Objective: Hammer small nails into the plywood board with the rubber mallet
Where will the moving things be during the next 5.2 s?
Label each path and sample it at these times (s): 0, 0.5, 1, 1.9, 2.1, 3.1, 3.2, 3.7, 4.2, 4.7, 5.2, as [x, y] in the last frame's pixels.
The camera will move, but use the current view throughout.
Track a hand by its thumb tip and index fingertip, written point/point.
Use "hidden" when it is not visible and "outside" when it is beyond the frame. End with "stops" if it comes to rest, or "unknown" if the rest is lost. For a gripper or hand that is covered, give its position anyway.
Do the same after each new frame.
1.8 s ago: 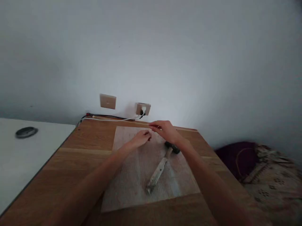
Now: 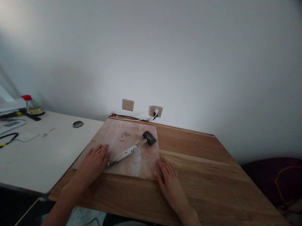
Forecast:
pale plywood board: [124, 147] [147, 152] [156, 157] stops
rubber mallet with black head and white handle: [134, 147] [134, 147] [172, 158] [130, 149] [122, 147] [121, 148] [122, 147] [128, 140] [131, 138] stops
left hand: [106, 156]/[109, 154] [143, 163]/[137, 154] [164, 166]/[163, 164] unknown
right hand: [156, 173]/[155, 162] [186, 173]/[183, 171] [194, 188]/[192, 176] [166, 143]/[164, 144] [162, 140]/[160, 140] [144, 134]/[141, 130] [144, 134]/[142, 130] [155, 140]/[154, 140] [153, 142]/[151, 144] [150, 134]/[147, 136] [150, 135]/[146, 134]

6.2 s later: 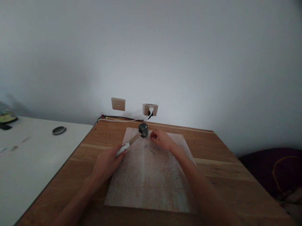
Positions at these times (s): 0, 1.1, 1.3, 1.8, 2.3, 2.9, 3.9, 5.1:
rubber mallet with black head and white handle: [129, 144] [126, 143] [126, 143] [134, 142] [133, 143] [131, 142] [138, 142] [139, 142]
left hand: [124, 151]/[122, 150] [122, 151]/[121, 151] [121, 151]/[120, 151] [128, 150]/[126, 148] [128, 150]/[127, 148] [127, 149]/[125, 147] [133, 149]/[132, 148] [136, 148]/[134, 148]
right hand: [150, 140]/[148, 139] [149, 137]/[146, 136] [149, 138]/[145, 137] [153, 139]/[151, 135] [155, 142]/[154, 142] [153, 138]/[149, 137] [160, 142]/[156, 140] [158, 147]/[153, 145]

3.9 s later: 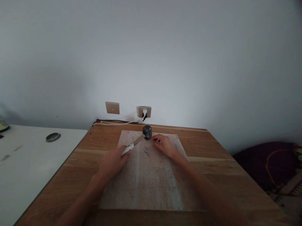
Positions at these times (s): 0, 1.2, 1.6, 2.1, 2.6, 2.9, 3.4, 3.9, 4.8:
rubber mallet with black head and white handle: [133, 144] [134, 144] [134, 144] [138, 143] [143, 145] [143, 144] [143, 144] [138, 143] [145, 143]
left hand: [128, 152]/[127, 151] [131, 151]/[130, 151] [130, 150]/[130, 151] [135, 149]/[134, 151] [138, 150]/[137, 151] [138, 150]/[136, 151] [138, 151]/[136, 151] [135, 149]/[134, 148] [142, 148]/[140, 149]
right hand: [155, 143]/[151, 141] [153, 148]/[148, 147] [155, 148]/[154, 149] [159, 140]/[157, 139] [159, 141]/[158, 141] stops

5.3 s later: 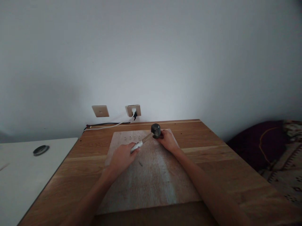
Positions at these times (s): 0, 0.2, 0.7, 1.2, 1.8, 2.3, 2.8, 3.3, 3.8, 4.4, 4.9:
pale plywood board: [144, 164] [144, 164] [144, 164] [144, 164] [144, 164] [144, 164] [144, 164] [144, 164] [144, 164] [143, 165] [172, 160]
rubber mallet with black head and white handle: [142, 143] [141, 141] [134, 138] [133, 143] [134, 145] [135, 148] [137, 148] [149, 147] [149, 144] [146, 160] [178, 158]
left hand: [137, 149]/[136, 150] [137, 149]/[136, 149] [131, 144]/[131, 144] [139, 137]/[138, 138] [141, 141]/[137, 146] [143, 145]/[138, 149] [145, 145]/[141, 150] [155, 144]/[154, 145] [154, 144]/[154, 145] [142, 165]/[142, 155] [160, 176]/[156, 164]
right hand: [156, 138]/[158, 139] [156, 138]/[157, 138] [150, 152]/[146, 152] [152, 155]/[150, 156] [163, 136]/[161, 136] [163, 137]/[161, 136] [163, 137]/[162, 138] [161, 138]/[162, 136] [162, 139]/[162, 132] [174, 163]/[172, 152] [204, 170]/[203, 160]

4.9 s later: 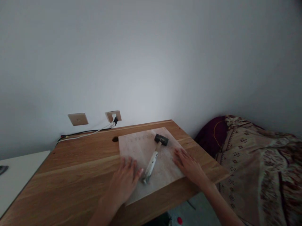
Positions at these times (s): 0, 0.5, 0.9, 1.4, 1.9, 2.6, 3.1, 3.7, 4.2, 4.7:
pale plywood board: [152, 157] [172, 151] [140, 155] [131, 164] [130, 158] stops
rubber mallet with black head and white handle: [155, 153] [155, 153] [155, 153] [130, 162] [148, 156] [147, 146] stops
left hand: [139, 171]/[136, 162] [162, 179]/[162, 166] [112, 180]/[116, 171] [99, 192]/[108, 178] [117, 167]/[116, 157] [114, 131]/[115, 131] [114, 135]/[116, 135] [113, 138]/[115, 136] [117, 137]/[116, 138] unknown
right hand: [174, 158]/[173, 151] [206, 156]/[198, 152] [168, 168]/[170, 160] [124, 178]/[119, 167] [144, 163]/[142, 159] [141, 120]/[141, 119] [138, 125]/[140, 124] [136, 127]/[137, 127] [138, 130]/[137, 130] [134, 133]/[132, 134]

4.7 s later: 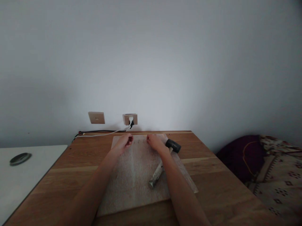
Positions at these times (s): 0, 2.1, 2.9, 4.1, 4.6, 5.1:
pale plywood board: [142, 168] [142, 168] [142, 168] [104, 169] [106, 170] [142, 168]
right hand: [149, 140]/[147, 141] [141, 124]/[139, 130] [150, 121]/[150, 117] [132, 215]/[128, 189] [142, 199]/[140, 183] [167, 169]/[166, 160]

